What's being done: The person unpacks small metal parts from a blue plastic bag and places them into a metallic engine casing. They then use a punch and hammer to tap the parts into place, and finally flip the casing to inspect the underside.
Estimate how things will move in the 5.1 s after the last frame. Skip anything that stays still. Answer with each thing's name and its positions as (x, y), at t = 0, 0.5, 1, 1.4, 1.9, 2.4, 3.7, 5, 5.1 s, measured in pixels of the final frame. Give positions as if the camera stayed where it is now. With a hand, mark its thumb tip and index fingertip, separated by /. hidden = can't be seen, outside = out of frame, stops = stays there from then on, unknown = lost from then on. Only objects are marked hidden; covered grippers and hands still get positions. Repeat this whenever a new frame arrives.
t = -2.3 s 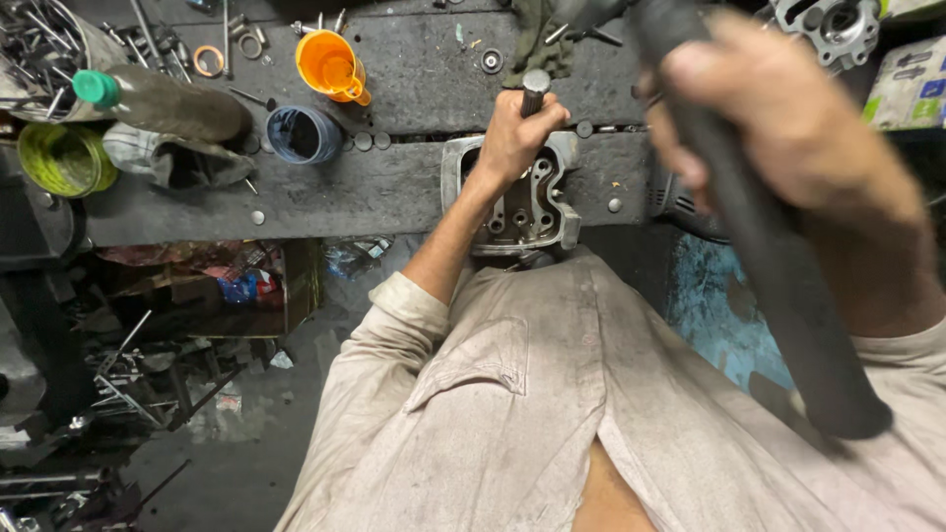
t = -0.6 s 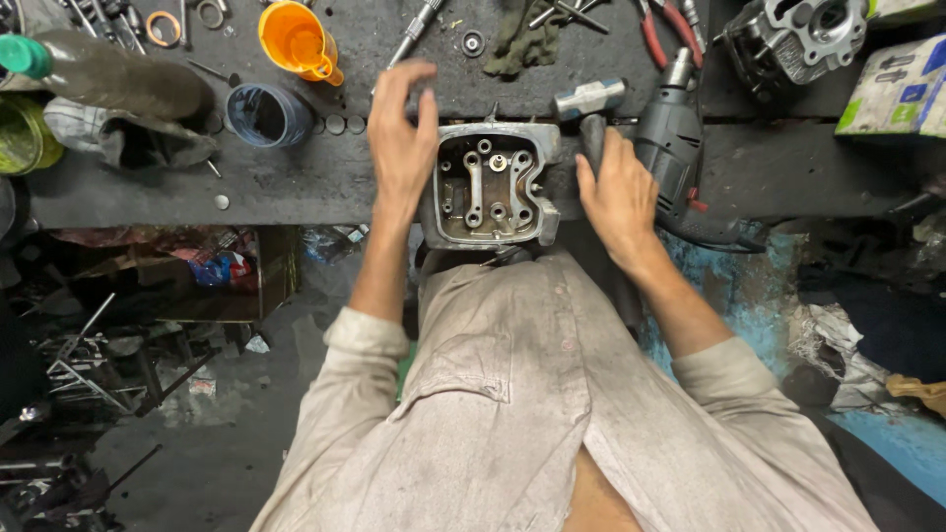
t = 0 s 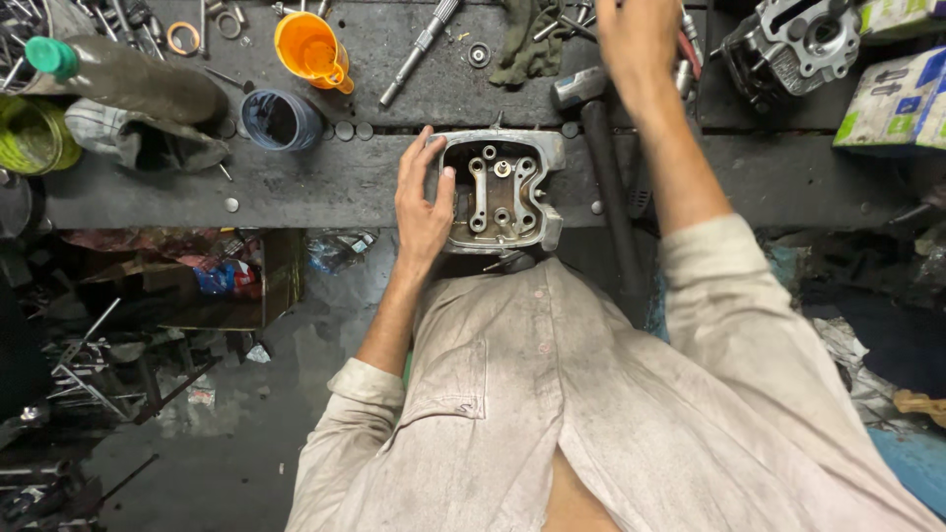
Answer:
aluminium engine cylinder head: (498, 191) (498, 191) (498, 191) (498, 191) (494, 193) (494, 190) (504, 189) (462, 188) (462, 188)
engine valve: hidden hidden hidden (610, 89) (516, 136) hidden hidden hidden hidden
left hand: (449, 168)/(442, 135) (456, 168)/(448, 143) (457, 166)/(450, 142) (457, 168)/(449, 146) (453, 170)/(445, 148) (456, 171)/(447, 148) (458, 144)/(435, 123) (406, 240)/(377, 236) (403, 238)/(386, 237)

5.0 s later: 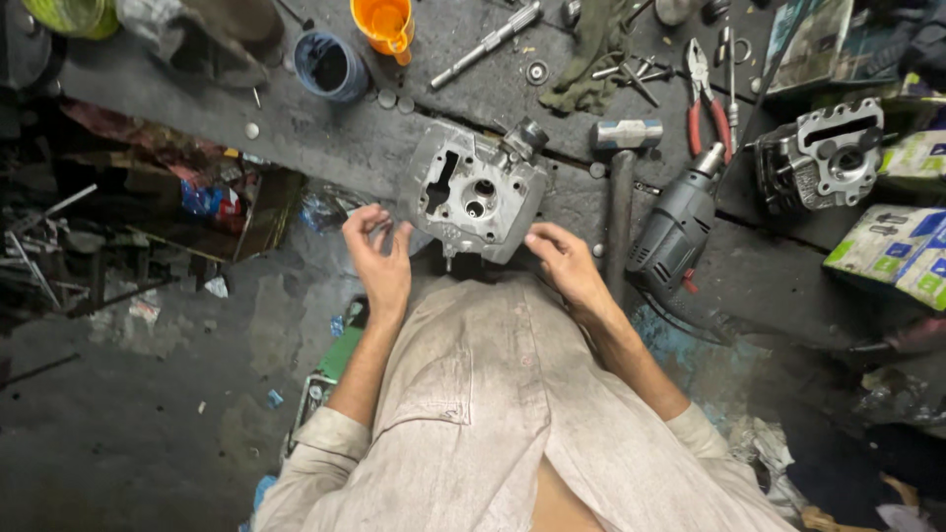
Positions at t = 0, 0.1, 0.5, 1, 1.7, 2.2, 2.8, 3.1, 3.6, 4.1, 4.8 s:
aluminium engine cylinder head: (476, 192) (476, 192) (477, 196) (471, 215) (475, 217) (474, 214) (477, 213) (477, 213) (478, 212) (476, 214) (500, 149)
engine valve: hidden hidden (536, 230) (512, 229) (477, 229) (473, 235) (474, 234) (474, 235) (473, 236) (475, 236) hidden
left hand: (408, 221)/(382, 209) (405, 219)/(390, 213) (451, 233)/(458, 224) (448, 246)/(461, 237) (456, 251)/(463, 238) (457, 252)/(463, 235) (458, 252)/(460, 229) (458, 252)/(459, 228) (457, 253)/(455, 228) (459, 253)/(467, 237) (474, 187)/(429, 190)
right hand: (531, 240)/(525, 233) (544, 233)/(540, 222) (559, 219)/(566, 201) (493, 217)/(505, 212) (488, 249)/(479, 229) (476, 261)/(473, 234) (467, 266)/(473, 236) (467, 263)/(472, 235) (469, 261)/(474, 234) (469, 263)/(474, 234) (538, 104)/(543, 98)

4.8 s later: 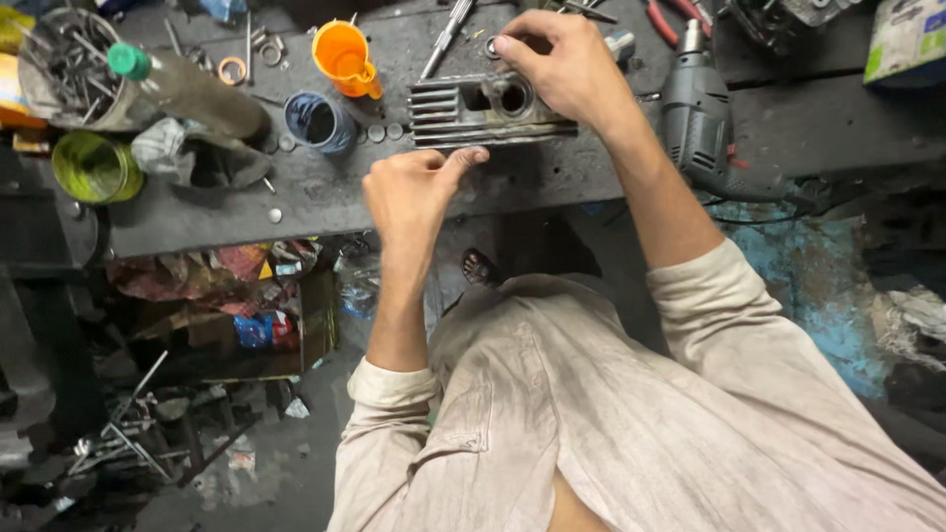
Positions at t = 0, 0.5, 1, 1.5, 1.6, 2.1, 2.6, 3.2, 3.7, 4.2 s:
aluminium engine cylinder head: (488, 112) (495, 95) (493, 91) (495, 89) (497, 87) (487, 106) (477, 196) (482, 192) stops
left hand: (480, 153)/(440, 181) (514, 158)/(484, 74) (501, 147)/(480, 77) (510, 141)/(485, 76) (511, 141)/(487, 77) (489, 142)/(417, 102) (467, 233)/(481, 227) (474, 228)/(479, 215) (474, 226)/(476, 215) (477, 232)/(499, 230)
right hand: (504, 44)/(506, 41) (507, 24)/(507, 31) (506, 5)/(499, 25) (510, 4)/(500, 26) (512, 6)/(504, 26) (510, 40)/(507, 31) (489, 232)/(488, 207) (495, 220)/(493, 204) (484, 213)/(487, 196) outside

